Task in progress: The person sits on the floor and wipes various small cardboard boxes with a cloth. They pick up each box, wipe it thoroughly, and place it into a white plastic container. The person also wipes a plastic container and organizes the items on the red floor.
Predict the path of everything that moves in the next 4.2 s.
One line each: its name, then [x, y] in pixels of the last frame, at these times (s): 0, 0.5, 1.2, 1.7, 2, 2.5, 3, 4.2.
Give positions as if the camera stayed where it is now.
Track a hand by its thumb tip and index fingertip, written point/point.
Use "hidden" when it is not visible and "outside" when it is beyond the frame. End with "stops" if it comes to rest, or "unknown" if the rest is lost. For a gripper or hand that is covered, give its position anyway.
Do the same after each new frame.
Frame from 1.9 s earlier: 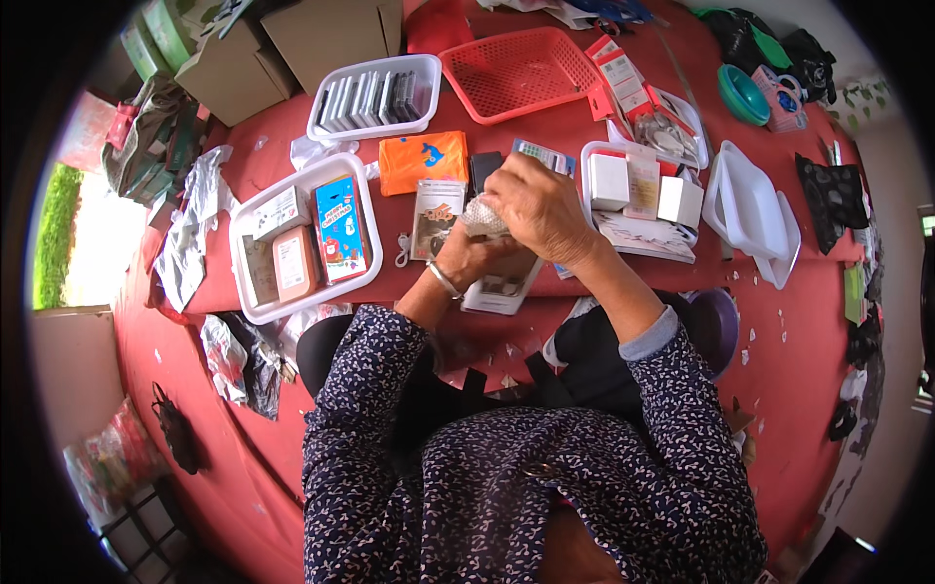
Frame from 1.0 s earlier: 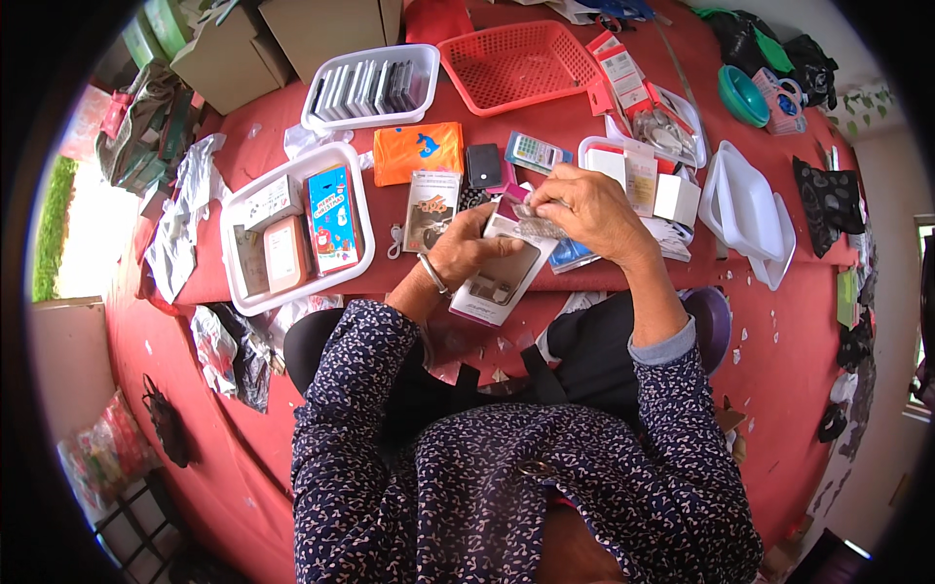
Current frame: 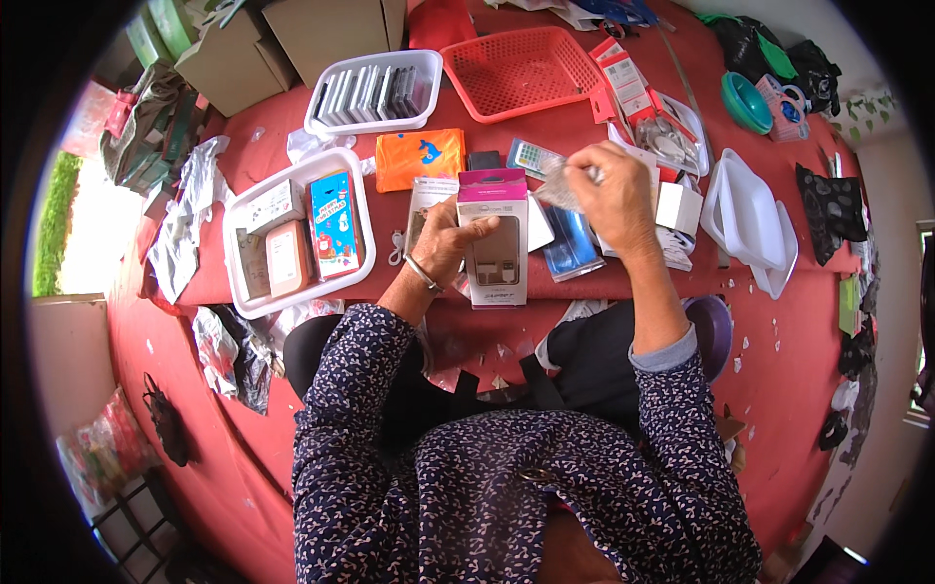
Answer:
crumpled beige cloth: [562, 187] [586, 179] [564, 241] [485, 278] [584, 173] [527, 269] [525, 261] [533, 239]
white and magenta charger box: [494, 238] [489, 234] [504, 187] [468, 183] [483, 208] [434, 187] [447, 167] [463, 158]
left hand: [499, 225]/[500, 203] [468, 196]/[477, 187] [433, 175]/[480, 181] [446, 178]/[488, 177] [435, 176]/[499, 179] [385, 164]/[437, 153] [456, 192]/[445, 155] [456, 185]/[442, 152]
right hand: [571, 168]/[576, 171] [584, 163]/[587, 162] [528, 219]/[520, 207] [477, 251]/[495, 232] [600, 124]/[589, 129] [507, 228]/[510, 213] [516, 217]/[501, 203] [556, 163]/[489, 182]

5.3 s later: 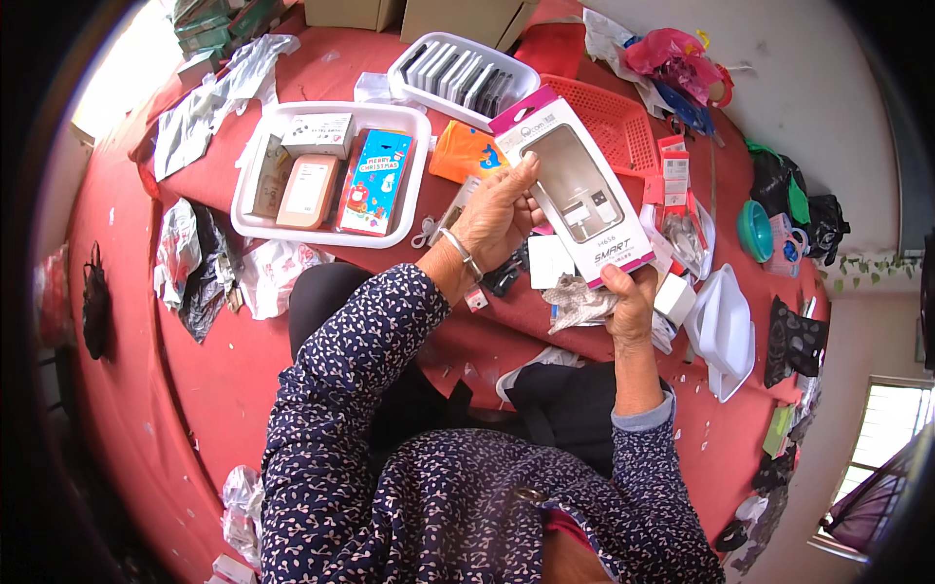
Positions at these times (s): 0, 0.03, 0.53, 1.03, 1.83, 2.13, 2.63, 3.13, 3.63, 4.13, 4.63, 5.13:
crumpled beige cloth: [579, 304] [580, 303] [564, 312] [597, 270] [580, 318] [646, 238] [657, 227] [629, 228] [569, 262] [607, 268] [627, 256] [641, 265]
white and magenta charger box: [574, 187] [574, 186] [571, 200] [619, 170] [536, 188] [536, 196] [545, 206] [550, 203] [593, 191] [589, 208] [591, 232] [605, 233]
left hand: [531, 154]/[551, 159] [529, 153]/[550, 159] [523, 149]/[546, 155] [508, 142]/[550, 160] [524, 160]/[554, 162] [513, 159]/[556, 177] [498, 160]/[558, 180] [519, 157]/[566, 179] [577, 203]/[592, 224] [589, 253]/[554, 180] [561, 228]/[574, 245] [574, 241]/[565, 224]
right hand: [608, 268]/[602, 244] [610, 268]/[604, 243] [596, 277]/[594, 252] [618, 259]/[625, 239] [611, 236]/[576, 261] [664, 239]/[666, 237] [673, 224]/[672, 228] [651, 219]/[647, 223] [574, 249]/[585, 240] [624, 221]/[608, 223] [636, 212]/[620, 223] [650, 212]/[653, 215]

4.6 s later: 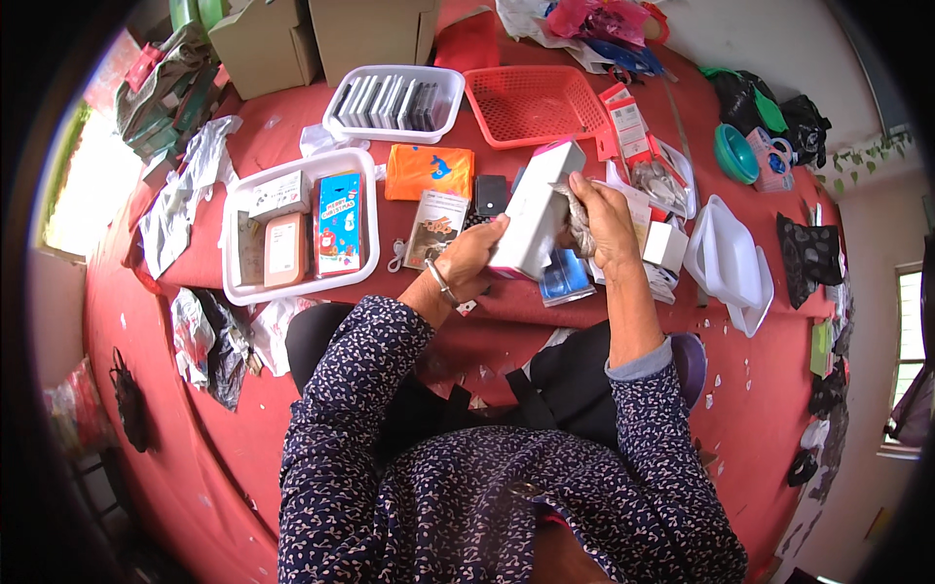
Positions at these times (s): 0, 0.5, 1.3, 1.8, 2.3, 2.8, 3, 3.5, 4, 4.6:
crumpled beige cloth: [579, 220] [596, 225] [612, 185] [659, 192] [568, 221] [561, 224] [559, 224] [560, 229] [554, 229] [521, 219]
white and magenta charger box: [536, 209] [549, 206] [557, 202] [557, 208] [508, 161] [291, 218] [316, 212] [321, 209] [340, 211] [343, 210]
left hand: [505, 215]/[526, 227] [519, 223]/[512, 209] [534, 241]/[543, 237] [544, 254]/[540, 233] [485, 198]/[491, 176] [304, 250]/[262, 238] [336, 239]/[299, 227] [343, 244]/[305, 224] [366, 258]/[323, 226] [355, 257]/[317, 220]
right hand: [573, 175]/[563, 191] [585, 170]/[595, 172] [623, 164]/[612, 168] [668, 162]/[659, 162] [570, 172]/[557, 176] [555, 181]/[551, 185] [554, 184]/[548, 189] [548, 190]/[545, 196] [547, 199]/[544, 203] [520, 209]/[531, 213]

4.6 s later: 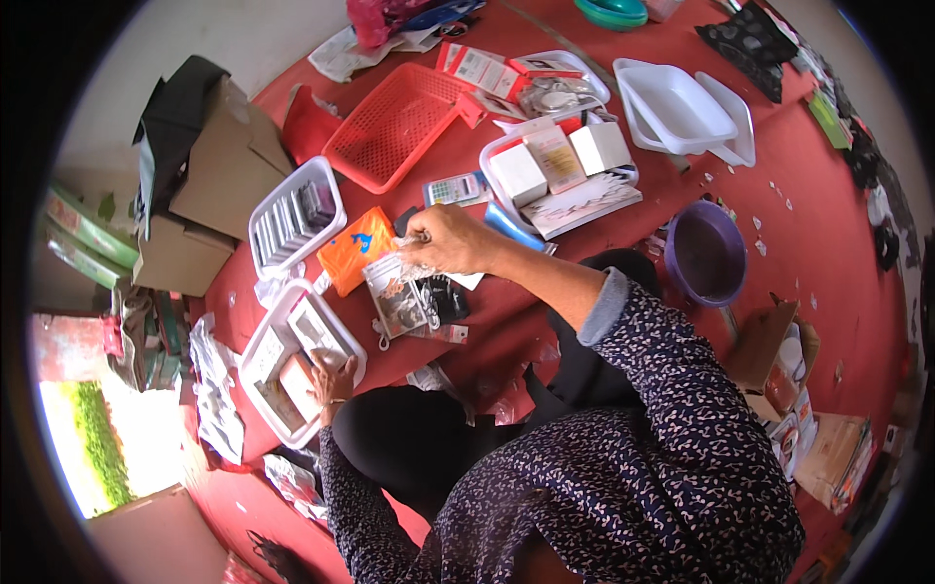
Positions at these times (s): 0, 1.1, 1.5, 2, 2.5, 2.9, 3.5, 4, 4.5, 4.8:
crumpled beige cloth: [413, 260] hidden hidden [554, 139] [487, 245] [484, 224] [480, 233] [430, 231] [425, 229] [431, 248]
red and white cable box: [486, 108] [486, 108] [498, 83] [500, 114] [429, 263] [416, 233] [423, 282] [437, 281] [409, 273] [408, 280]
left hand: [352, 359]/[307, 351] [481, 326]/[476, 306] [482, 321]/[484, 302] [403, 234]/[415, 222] [433, 325]/[437, 256] [446, 281]/[385, 242] [420, 277]/[429, 263] [429, 283]/[424, 277] [398, 272]/[403, 263] [372, 272]/[401, 256]
right hand: [402, 256]/[420, 246] [506, 134]/[516, 119] [509, 95]/[524, 100] [549, 110]/[532, 97] [450, 248]/[443, 242] [445, 174]/[441, 195] [435, 194]/[431, 206] [418, 217]/[433, 212] [407, 214]/[428, 198] [401, 231]/[405, 219]

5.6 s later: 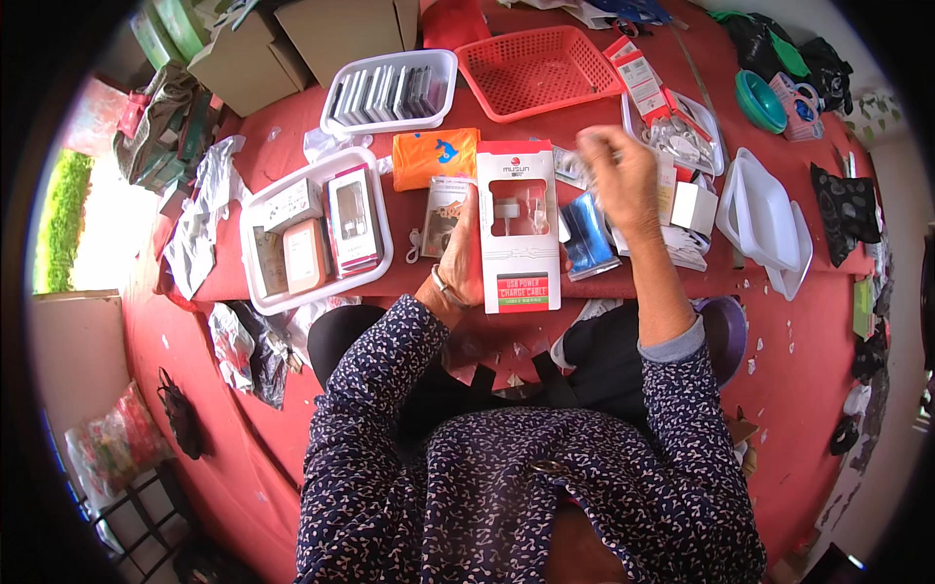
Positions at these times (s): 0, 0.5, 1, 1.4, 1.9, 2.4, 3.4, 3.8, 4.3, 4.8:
crumpled beige cloth: [587, 165] [495, 197] [543, 223] [556, 208] [573, 188] [592, 167] [552, 216] [544, 221] [545, 225] [517, 216]
red and white cable box: [519, 228] [492, 191] [470, 193] [492, 167] [535, 211] [519, 209] [289, 231] [321, 230] [294, 256] [313, 228]
left hand: [470, 185]/[546, 196] [441, 184]/[497, 180] [409, 169]/[486, 162] [501, 197]/[473, 155] [543, 254]/[538, 201] [492, 251]/[545, 199] [324, 238]/[271, 224] [339, 263]/[297, 235] [287, 268]/[276, 255] [309, 252]/[294, 229]
right hand: [586, 135]/[585, 140] [463, 256]/[466, 244] [543, 199]/[539, 217] [515, 227]/[538, 215] [521, 206]/[532, 200] [580, 142]/[587, 147] [529, 191]/[537, 201] [522, 196]/[531, 205] [523, 199]/[531, 209] [506, 203]/[518, 209]

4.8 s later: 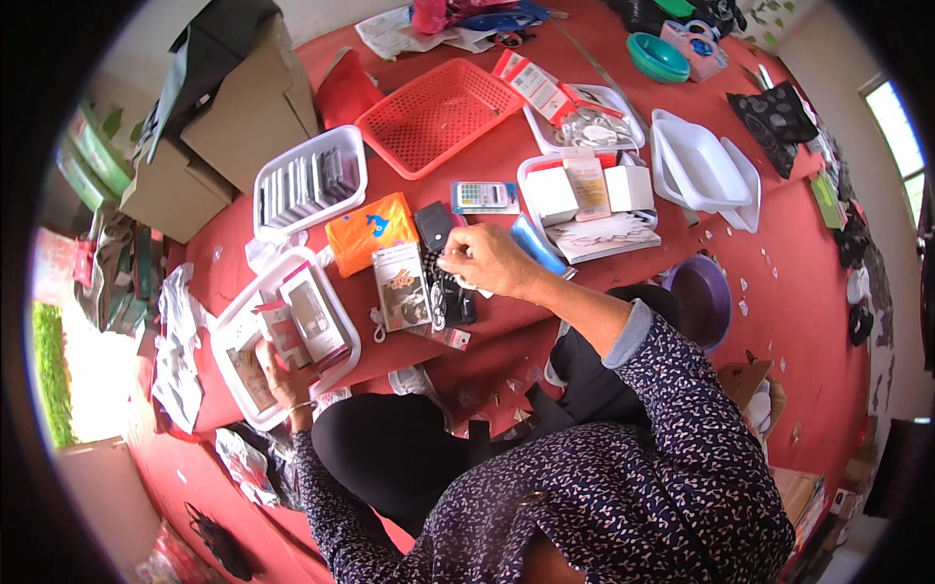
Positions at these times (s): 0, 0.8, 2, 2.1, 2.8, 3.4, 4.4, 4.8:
crumpled beige cloth: [457, 267] [481, 266] [478, 277] [480, 277] [478, 225] [583, 142] [627, 188] [585, 245]
red and white cable box: [593, 101] [593, 101] [593, 101] [593, 101] [593, 101] [593, 101] [558, 145] [482, 297]
left hand: [285, 358]/[265, 340] [279, 357]/[257, 345] [304, 344]/[263, 365] [305, 344]/[263, 361] [349, 275]/[339, 247] [470, 269]/[472, 261] [420, 224]/[431, 222] [372, 273]/[405, 256]
right hand: [443, 259]/[456, 260] [452, 256]/[466, 257] [455, 263]/[465, 261] [455, 262]/[465, 260] [463, 211]/[483, 221] [587, 119]/[585, 112] [614, 172]/[606, 165] [563, 256]/[547, 264]

